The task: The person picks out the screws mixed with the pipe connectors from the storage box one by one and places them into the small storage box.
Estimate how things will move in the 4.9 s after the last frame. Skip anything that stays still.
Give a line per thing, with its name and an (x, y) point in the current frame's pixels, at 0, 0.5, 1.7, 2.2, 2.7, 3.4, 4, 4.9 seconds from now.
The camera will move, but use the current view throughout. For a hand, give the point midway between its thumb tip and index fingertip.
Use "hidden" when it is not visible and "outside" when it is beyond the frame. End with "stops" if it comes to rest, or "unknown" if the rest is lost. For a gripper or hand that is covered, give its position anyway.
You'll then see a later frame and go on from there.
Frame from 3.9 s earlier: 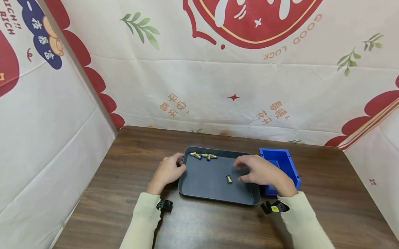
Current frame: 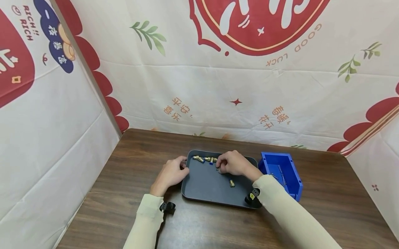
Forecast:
small thin metal screw: (218, 169) (220, 170) (219, 173) (219, 170) (220, 165) (223, 159) (230, 154) (243, 152)
right hand: (226, 169) (228, 171) (228, 172) (227, 169) (228, 165) (232, 158) (238, 153) (251, 152)

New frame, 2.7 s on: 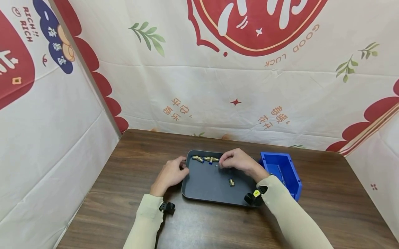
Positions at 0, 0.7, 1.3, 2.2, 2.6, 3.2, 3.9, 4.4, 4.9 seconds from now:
small thin metal screw: (219, 165) (222, 159) (230, 154) (242, 152) (253, 153) (275, 153) (284, 158) (283, 158) (281, 162)
right hand: (227, 165) (231, 158) (238, 153) (250, 152) (263, 154) (285, 154) (293, 157) stops

